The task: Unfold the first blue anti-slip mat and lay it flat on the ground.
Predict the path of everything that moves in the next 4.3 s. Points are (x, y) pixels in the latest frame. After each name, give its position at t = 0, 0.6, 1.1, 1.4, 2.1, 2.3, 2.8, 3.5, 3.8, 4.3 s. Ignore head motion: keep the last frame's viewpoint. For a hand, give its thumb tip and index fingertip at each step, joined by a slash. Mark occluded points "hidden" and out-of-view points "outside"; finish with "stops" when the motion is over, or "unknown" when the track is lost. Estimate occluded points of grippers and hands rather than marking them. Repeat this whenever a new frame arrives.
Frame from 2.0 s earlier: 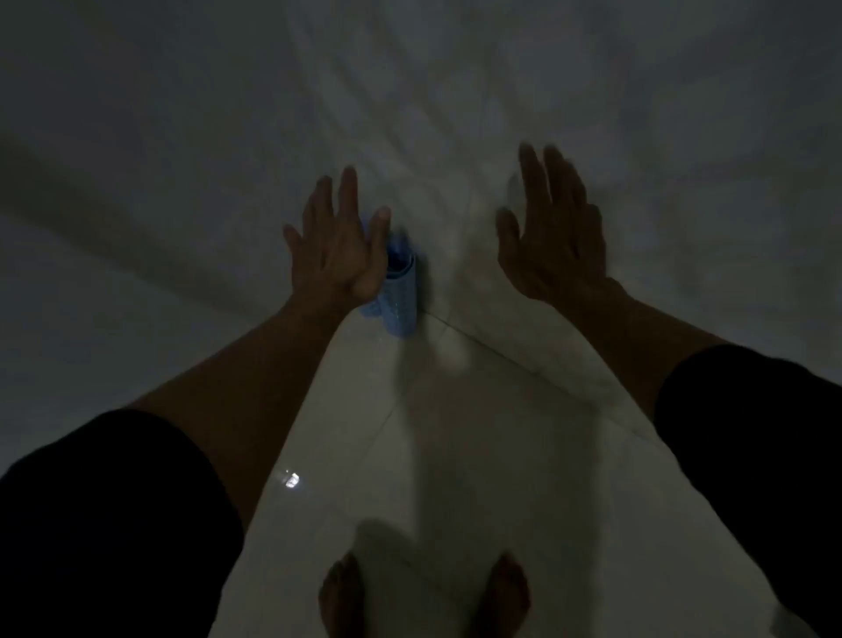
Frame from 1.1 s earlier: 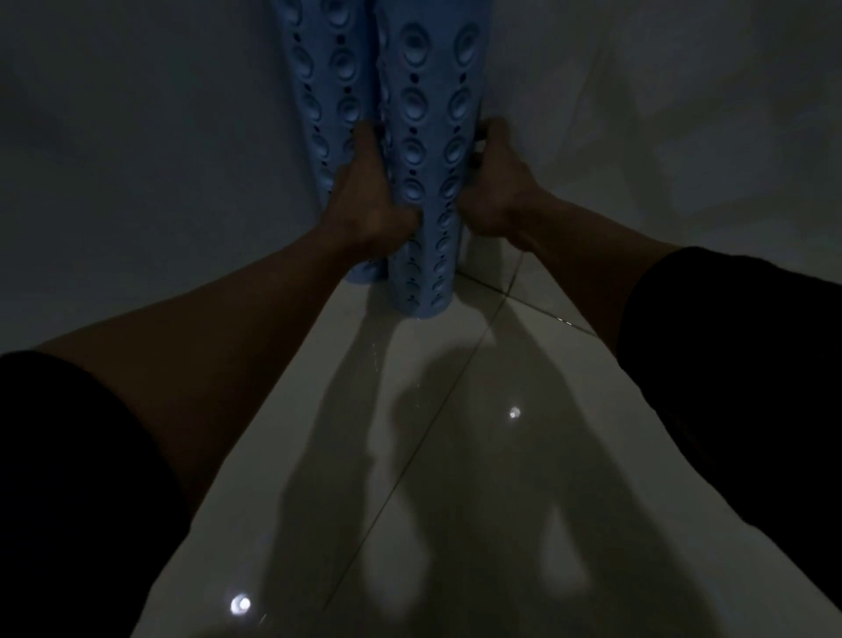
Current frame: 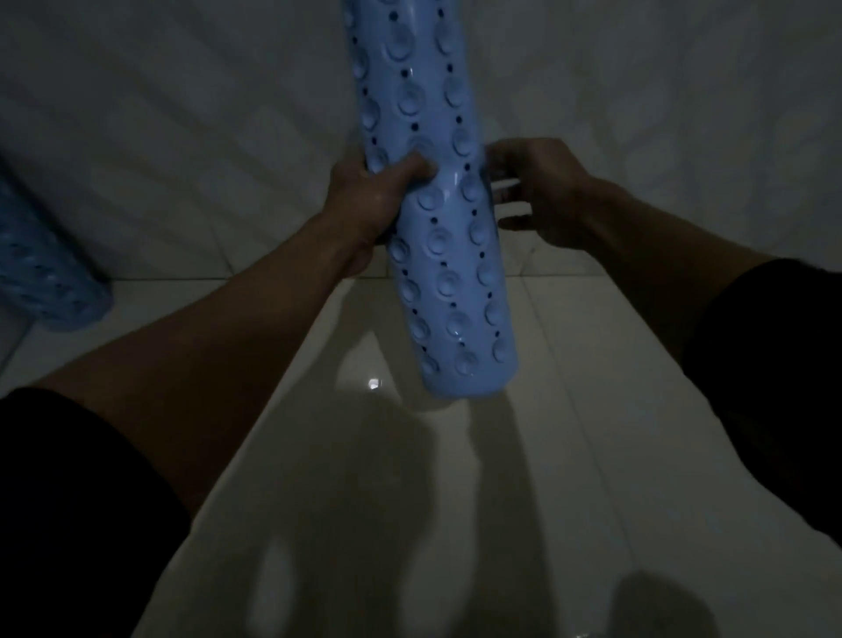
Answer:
blue anti-slip mat: (432, 191) (625, 364) (650, 388) (659, 390) (625, 393) (614, 395) (608, 398) (588, 404) (576, 405) (549, 402)
left hand: (433, 171)/(422, 158) (649, 305)/(594, 302) (657, 338)/(603, 348) (655, 349)/(624, 354) (621, 347)/(598, 363) (612, 356)/(591, 367) (585, 383)/(566, 392) (541, 400)/(539, 406) (514, 402)/(510, 407) (456, 408)/(459, 425)
right hand: (482, 164)/(467, 167) (667, 316)/(629, 304) (667, 346)/(666, 337) (678, 346)/(665, 342) (629, 362)/(649, 345) (614, 368)/(629, 355) (597, 385)/(610, 356) (551, 384)/(567, 365) (533, 392)/(539, 368) (471, 394)/(487, 366)

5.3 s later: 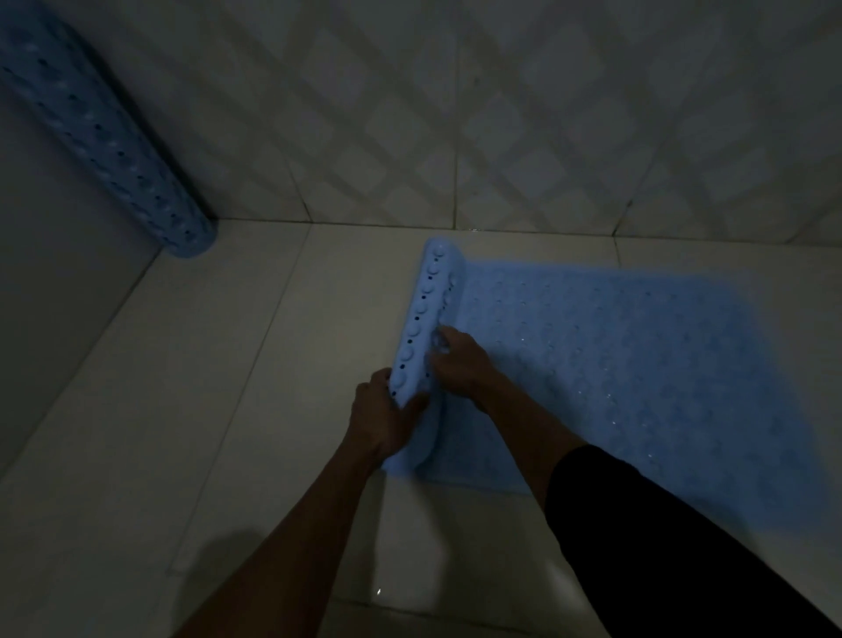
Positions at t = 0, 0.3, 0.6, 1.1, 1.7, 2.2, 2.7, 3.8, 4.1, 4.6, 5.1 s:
blue anti-slip mat: (585, 375) (561, 375) (543, 373) (539, 371) (539, 358) stops
left hand: (428, 392)/(400, 381) (377, 375)/(360, 365) (371, 381)/(359, 376) (321, 403)/(310, 382) (411, 312)/(403, 280) (409, 309)/(406, 282) (411, 309)/(403, 281) (432, 396)/(414, 359) (578, 416)/(559, 371) (630, 390)/(621, 345) (630, 344)/(619, 308)
right hand: (432, 356)/(435, 340) (398, 364)/(393, 335) (387, 350)/(382, 307) (416, 373)/(413, 338) (438, 313)/(452, 276) (437, 310)/(455, 274) (437, 314)/(451, 282) (459, 405)/(466, 364) (628, 414)/(655, 378) (663, 391)/(695, 357) (666, 332)/(691, 305)

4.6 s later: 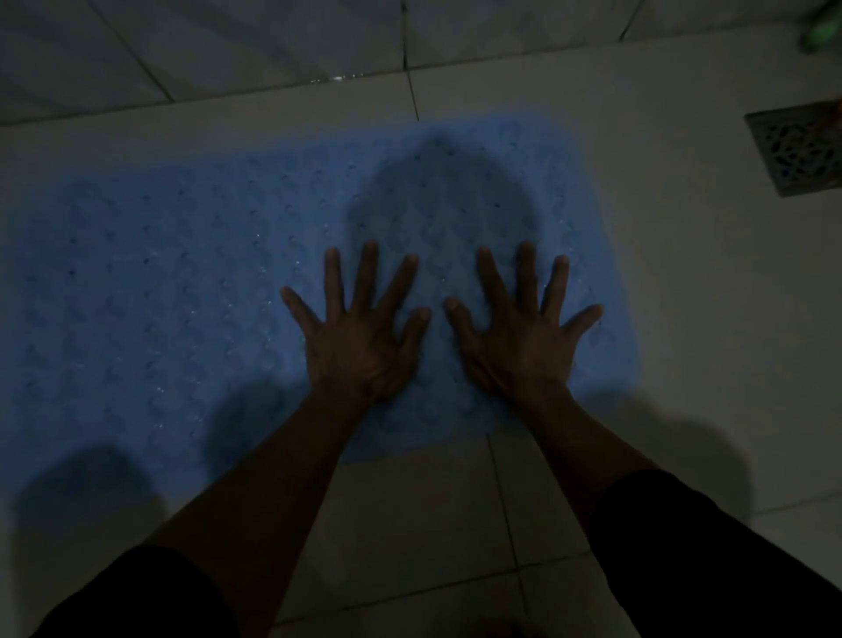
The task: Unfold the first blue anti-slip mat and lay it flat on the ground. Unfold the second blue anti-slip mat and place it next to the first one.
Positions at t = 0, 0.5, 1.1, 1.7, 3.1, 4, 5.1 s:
left hand: (422, 312)/(405, 255) (420, 249)/(406, 200) (425, 212)/(413, 164) (426, 210)/(419, 163) outside outside outside
right hand: (457, 304)/(493, 248) (459, 224)/(489, 176) (448, 193)/(475, 149) (453, 190)/(480, 144) outside outside outside

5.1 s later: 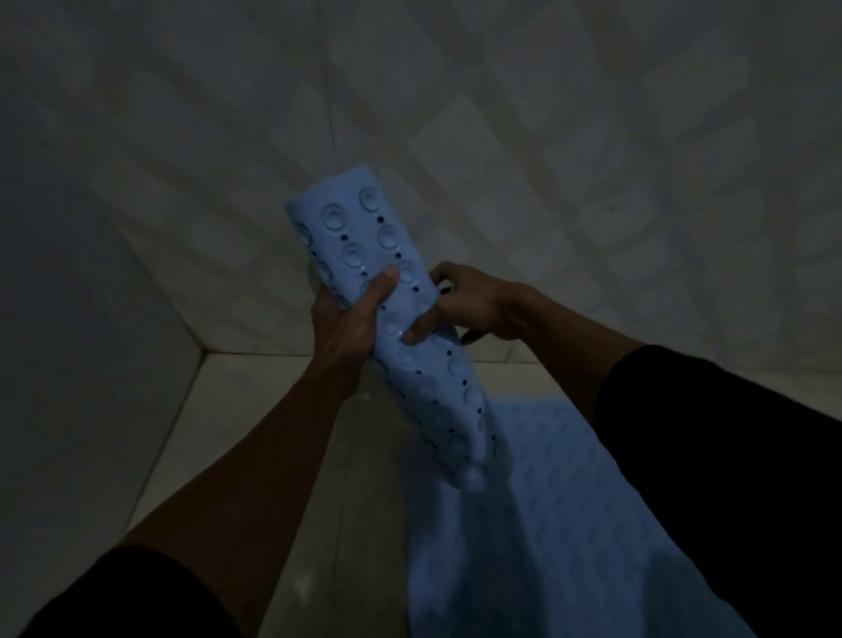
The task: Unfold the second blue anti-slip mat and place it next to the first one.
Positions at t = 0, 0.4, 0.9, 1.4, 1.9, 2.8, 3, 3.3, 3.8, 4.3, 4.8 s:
blue anti-slip mat: (395, 329) (553, 401) (762, 460) outside outside outside outside outside outside outside outside
left hand: (394, 273)/(375, 258) (544, 325)/(520, 326) (732, 351)/(681, 371) outside/(737, 416) outside/(786, 554) outside outside outside outside outside outside
right hand: (404, 337)/(421, 294) (555, 375)/(571, 342) (763, 411)/(707, 417) outside/(784, 450) outside outside outside outside outside outside outside

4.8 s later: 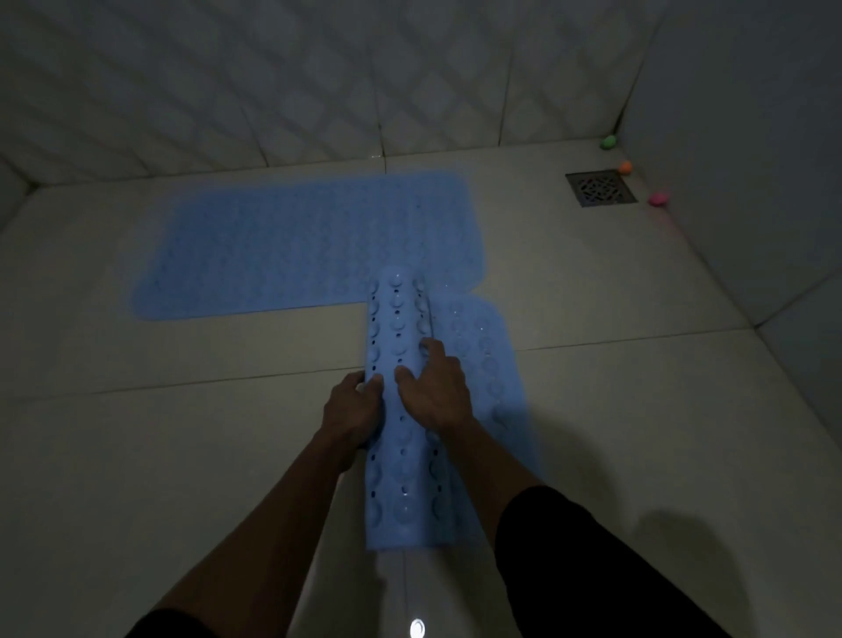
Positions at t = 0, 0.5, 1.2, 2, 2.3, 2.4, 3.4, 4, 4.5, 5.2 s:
blue anti-slip mat: (428, 410) (425, 415) (390, 417) (365, 418) (363, 412) (357, 415) (306, 417) (292, 414) (286, 416) (286, 416)
left hand: (384, 367)/(373, 376) (373, 378)/(373, 386) (319, 362)/(322, 363) (275, 387)/(260, 377) (262, 383)/(252, 372) (242, 382)/(230, 369) (171, 424)/(162, 410) (109, 407)/(78, 378) (153, 386)/(140, 354) (158, 384)/(152, 350)
right hand: (395, 366)/(420, 342) (385, 371)/(411, 343) (361, 361)/(367, 335) (297, 374)/(311, 357) (286, 367)/(305, 352) (278, 365)/(297, 356) (190, 377)/(207, 353) (173, 388)/(197, 361) (183, 371)/(194, 335) (179, 380)/(188, 338)

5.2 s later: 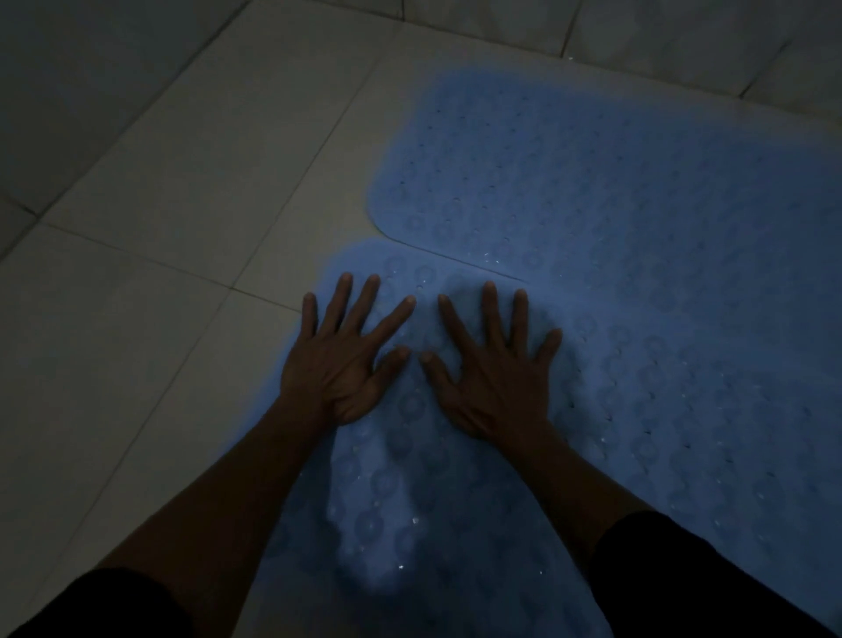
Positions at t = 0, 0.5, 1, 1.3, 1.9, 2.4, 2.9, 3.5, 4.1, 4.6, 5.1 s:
left hand: (403, 348)/(403, 294) (402, 344)/(408, 297) (396, 455)/(385, 395) (394, 483)/(378, 422) (412, 486)/(383, 420) (725, 610)/(708, 523) (746, 612)/(726, 522) (747, 407)/(720, 338) (729, 390)/(710, 329) (718, 380)/(713, 330) (681, 400)/(650, 345)
right hand: (432, 355)/(454, 297) (426, 354)/(449, 299) (425, 463)/(446, 396) (429, 511)/(447, 441) (476, 538)/(484, 466) (795, 637)/outside (785, 625)/(832, 569) (793, 410)/(833, 363) (753, 403)/(785, 359) (753, 400)/(784, 358) (749, 411)/(787, 372)

